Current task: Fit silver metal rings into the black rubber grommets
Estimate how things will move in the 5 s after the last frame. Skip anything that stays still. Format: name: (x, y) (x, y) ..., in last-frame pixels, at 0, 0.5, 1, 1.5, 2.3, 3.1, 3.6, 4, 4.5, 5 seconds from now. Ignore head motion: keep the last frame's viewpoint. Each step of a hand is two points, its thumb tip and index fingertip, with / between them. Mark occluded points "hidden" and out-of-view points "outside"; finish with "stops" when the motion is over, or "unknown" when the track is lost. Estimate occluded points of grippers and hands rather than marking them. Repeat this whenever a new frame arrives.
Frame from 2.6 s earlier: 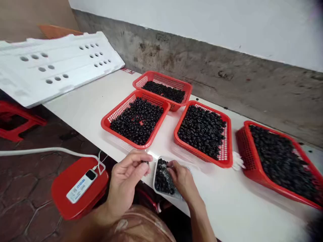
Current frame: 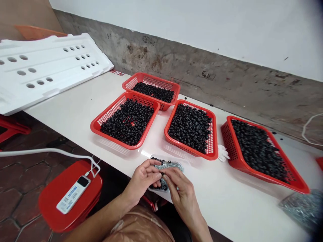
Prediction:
black rubber grommet: (162, 174) (165, 175) (165, 178) hidden hidden (167, 179) (168, 182) (167, 184) (166, 180) (166, 181)
left hand: (164, 174)/(161, 165) (166, 175)/(164, 164) (165, 178)/(164, 168) (166, 178)/(165, 183) (170, 179)/(169, 184) (168, 182)/(168, 182) (168, 185)/(169, 186) (168, 186)/(169, 187) (167, 183)/(168, 184) (167, 183)/(170, 184)
right hand: (166, 176)/(158, 170) (163, 180)/(161, 166) (162, 181)/(161, 170) (167, 185)/(161, 172) (163, 180)/(163, 169) (163, 185)/(162, 168) (171, 184)/(166, 180) (171, 185)/(165, 181) (165, 184)/(162, 171) (165, 184)/(163, 172)

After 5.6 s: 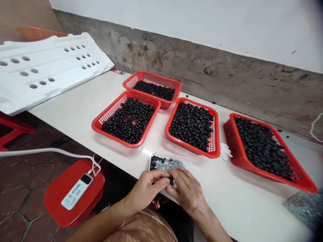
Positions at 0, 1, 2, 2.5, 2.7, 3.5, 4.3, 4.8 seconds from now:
black rubber grommet: (171, 180) (170, 176) (166, 175) (166, 176) hidden hidden hidden hidden
black rubber grommet: hidden hidden hidden hidden hidden hidden (157, 170) (164, 167)
left hand: (171, 180)/(175, 180) (169, 176)/(170, 180) (166, 174)/(169, 174) (167, 179)/(171, 177) (169, 181)/(174, 181) (155, 167)/(156, 160) (154, 169)/(157, 162) (163, 169)/(165, 167)
right hand: (169, 184)/(167, 172) (170, 186)/(170, 169) (163, 178)/(164, 168) (164, 184)/(163, 171) (166, 187)/(165, 176) (179, 156)/(177, 155) (165, 166)/(165, 167) (168, 165)/(166, 172)

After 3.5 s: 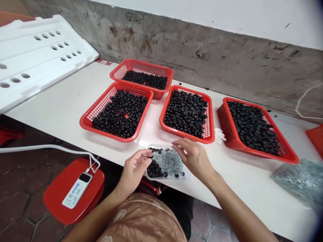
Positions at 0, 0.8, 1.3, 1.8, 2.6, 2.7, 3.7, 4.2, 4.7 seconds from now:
black rubber grommet: hidden (153, 161) (160, 158) (161, 160) (145, 152) (140, 150) hidden hidden hidden
left hand: (151, 159)/(152, 152) (150, 161)/(153, 154) (159, 160)/(161, 158) (161, 163)/(165, 160) (147, 154)/(150, 152) (143, 152)/(145, 151) (145, 156)/(148, 154) stops
right hand: (174, 145)/(172, 145) (162, 157)/(161, 158) (164, 156)/(162, 162) (166, 156)/(164, 159) (169, 159)/(169, 160) (169, 160)/(170, 159) unknown

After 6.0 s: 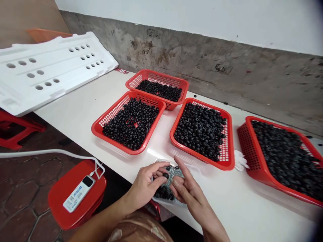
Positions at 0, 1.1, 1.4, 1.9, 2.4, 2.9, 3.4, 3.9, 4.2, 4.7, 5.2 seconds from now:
black rubber grommet: (166, 175) hidden hidden (166, 181) (167, 183) (168, 183) (167, 184) (167, 182) (166, 182) (164, 182) (164, 180)
silver metal ring: hidden hidden (170, 169) (168, 175) (167, 179) (168, 181) (166, 181) (167, 179) (166, 178) (164, 176) hidden
left hand: (165, 178)/(172, 167) (159, 184)/(163, 184) (161, 182)/(163, 182) (169, 181)/(169, 180) (169, 183)/(170, 180) (168, 185)/(168, 179) (168, 185)/(167, 171) (168, 180)/(171, 175) (169, 183)/(171, 183) (165, 182)/(167, 185) (165, 179)/(166, 183)
right hand: (177, 180)/(175, 159) (174, 173)/(169, 173) (171, 171)/(170, 171) (172, 188)/(166, 175) (174, 188)/(168, 180) (175, 188)/(168, 181) (174, 188)/(166, 180) (169, 187)/(167, 176) (168, 188)/(164, 177) (168, 189)/(165, 177) (161, 182)/(160, 171)

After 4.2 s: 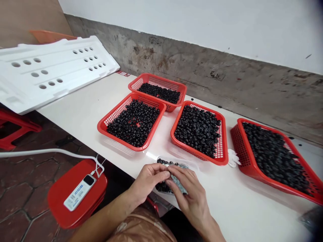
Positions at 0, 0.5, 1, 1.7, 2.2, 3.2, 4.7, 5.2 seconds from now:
black rubber grommet: (170, 173) (168, 172) (168, 172) (169, 174) (185, 157) hidden hidden hidden
black rubber grommet: hidden hidden hidden hidden hidden (169, 170) (163, 176) (162, 176)
left hand: (172, 173)/(174, 174) (169, 172)/(170, 176) (169, 170)/(170, 174) (172, 175)/(175, 176) (161, 166)/(162, 164) (169, 173)/(171, 168) (167, 179)/(167, 179) (167, 179)/(167, 179)
right hand: (171, 179)/(168, 169) (172, 179)/(169, 168) (165, 174)/(164, 164) (167, 179)/(164, 168) (182, 160)/(185, 152) (172, 165)/(172, 177) (179, 172)/(176, 176) (175, 172)/(173, 173)

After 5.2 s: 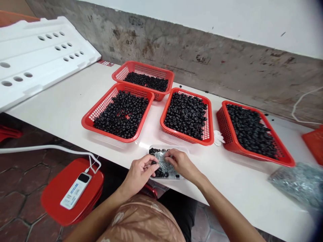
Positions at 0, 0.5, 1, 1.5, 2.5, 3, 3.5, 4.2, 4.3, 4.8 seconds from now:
black rubber grommet: (154, 163) (165, 162) (170, 163) (169, 162) (168, 160) (166, 159) (163, 178) (164, 174) (163, 174) (164, 165)
left hand: (158, 165)/(159, 165) (170, 164)/(168, 161) (174, 163)/(173, 163) (166, 161)/(172, 160) (169, 159)/(171, 158) (169, 161)/(168, 152) (167, 181)/(170, 168) (162, 171)/(164, 170) (162, 172)/(164, 171) (165, 165)/(167, 164)
right hand: (167, 158)/(165, 159) (176, 158)/(172, 157) (176, 162)/(173, 161) (173, 161)/(170, 162) (177, 160)/(173, 160) (174, 161)/(170, 161) (165, 178)/(166, 172) (169, 149)/(171, 153) (169, 149)/(170, 152) (170, 168)/(168, 163)

